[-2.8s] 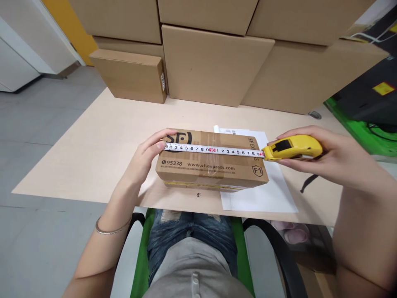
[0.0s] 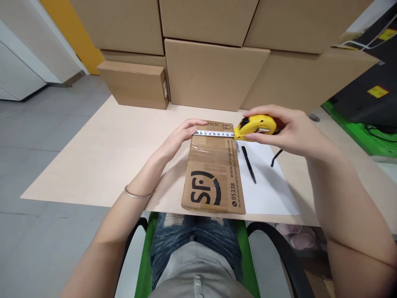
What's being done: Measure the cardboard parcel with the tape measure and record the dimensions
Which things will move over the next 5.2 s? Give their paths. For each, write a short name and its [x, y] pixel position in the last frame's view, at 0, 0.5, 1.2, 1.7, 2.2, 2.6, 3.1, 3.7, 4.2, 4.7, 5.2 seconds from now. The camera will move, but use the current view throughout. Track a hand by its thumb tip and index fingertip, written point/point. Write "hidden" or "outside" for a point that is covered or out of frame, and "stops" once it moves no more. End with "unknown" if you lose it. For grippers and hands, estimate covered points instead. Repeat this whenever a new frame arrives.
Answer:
small SF cardboard parcel with yellow tape: [213, 166] [213, 166] [216, 170] [214, 167] [207, 173] [204, 169] stops
yellow tape measure: [256, 127] [258, 130] [213, 121] [245, 126] [263, 155] [237, 171] [200, 166] stops
black pen: [249, 165] [249, 165] [249, 165] [249, 165] [249, 165] [251, 160] [252, 155] [254, 150] [273, 158] stops
left hand: [198, 128]/[205, 126] [198, 128]/[204, 125] [182, 123]/[204, 122] [195, 214]/[190, 183] unknown
right hand: [243, 139]/[238, 119] [245, 141]/[242, 121] [202, 130]/[212, 118] [247, 116]/[238, 128] [257, 147]/[258, 154] [230, 165]/[234, 160] [217, 142]/[225, 145] [246, 160]/[255, 169] [238, 168]/[251, 168] stops

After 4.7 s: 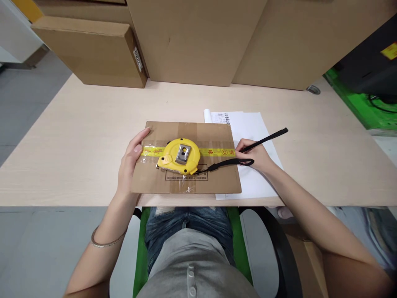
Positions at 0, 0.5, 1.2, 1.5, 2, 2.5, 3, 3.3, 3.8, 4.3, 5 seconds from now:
yellow tape measure: [180, 156] [180, 156] [180, 156] [180, 156] [180, 156] [180, 156] [180, 156] [180, 156] [180, 156] [184, 157] [145, 163]
black pen: [263, 141] [263, 141] [265, 140] [265, 140] [265, 140] [264, 140] [263, 140] [268, 137] [237, 139] [238, 144] [240, 154]
left hand: [140, 145]/[147, 131] [139, 145]/[147, 131] [140, 145]/[147, 132] [140, 145]/[148, 132] [140, 145]/[147, 132] [139, 145]/[147, 132] [140, 145]/[147, 132] [140, 145]/[147, 132] [140, 145]/[148, 132] [141, 141]/[156, 131] [135, 144]/[157, 137]
right hand: [226, 155]/[240, 155] [226, 154]/[240, 156] [227, 152]/[242, 155] [227, 152]/[242, 155] [226, 153]/[243, 155] [227, 153]/[242, 156] [228, 153]/[243, 156] [231, 147]/[245, 152] [232, 145]/[251, 154] [179, 167]/[186, 141] [144, 172]/[112, 165]

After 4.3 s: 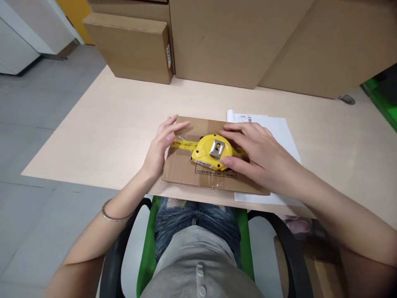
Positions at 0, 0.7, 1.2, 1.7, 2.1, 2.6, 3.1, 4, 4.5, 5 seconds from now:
small SF cardboard parcel with yellow tape: [215, 156] [215, 156] [215, 156] [215, 156] [215, 156] [215, 156] [215, 156] [215, 153] [229, 140] [229, 155]
yellow tape measure: [213, 152] [182, 153] [289, 159] [297, 164] [298, 165] [301, 164] [197, 152] hidden hidden [391, 123]
black pen: [262, 146] [268, 154] stops
left hand: [173, 132]/[185, 125] [167, 134]/[184, 131] [175, 154]/[188, 136] [175, 152]/[187, 135] [175, 151]/[187, 135] [175, 150]/[189, 136] [155, 135]/[186, 136] [157, 119]/[187, 119] [176, 128]/[177, 93] [180, 131]/[194, 115]
right hand: [212, 161]/[214, 137] [180, 161]/[154, 150] [283, 169]/[277, 146] [294, 173]/[284, 152] [296, 174]/[288, 153] [290, 174]/[285, 151] [193, 166]/[187, 153] unknown

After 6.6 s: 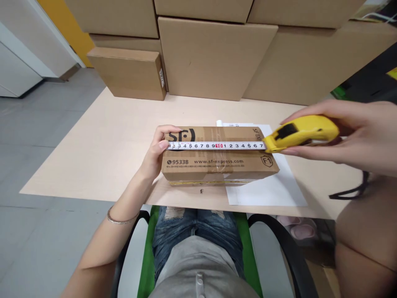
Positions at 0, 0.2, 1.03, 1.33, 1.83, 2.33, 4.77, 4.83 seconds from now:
small SF cardboard parcel with yellow tape: [218, 155] [217, 158] [211, 169] [223, 162] [222, 163] [222, 163] [197, 154] [196, 155]
yellow tape measure: [303, 134] [229, 133] [269, 122] [241, 106] [218, 105] [259, 114] [215, 147] [210, 147]
left hand: [167, 141]/[176, 133] [155, 137]/[176, 133] [189, 213]/[185, 176] [221, 230]/[215, 193] [182, 103]/[214, 115] [203, 118]/[210, 118] [171, 134]/[171, 127] [172, 135]/[169, 126]
right hand: [270, 153]/[273, 128] [214, 149]/[220, 134] [253, 117]/[257, 125] [227, 105]/[233, 110] [203, 124]/[207, 96] [246, 128]/[246, 107] [208, 135]/[214, 137] [200, 136]/[208, 139]

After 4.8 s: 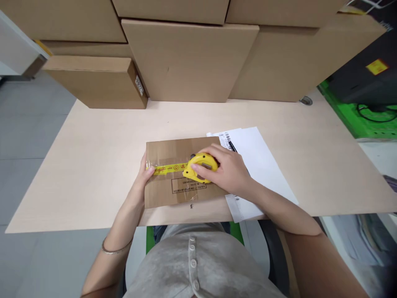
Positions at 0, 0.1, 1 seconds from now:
yellow tape measure: [201, 167] [197, 167] [189, 165]
left hand: [155, 164]/[156, 149] [156, 164]/[153, 147] [149, 166]/[150, 164]
right hand: [191, 165]/[198, 162] [183, 166]/[193, 163] [231, 158]/[240, 168]

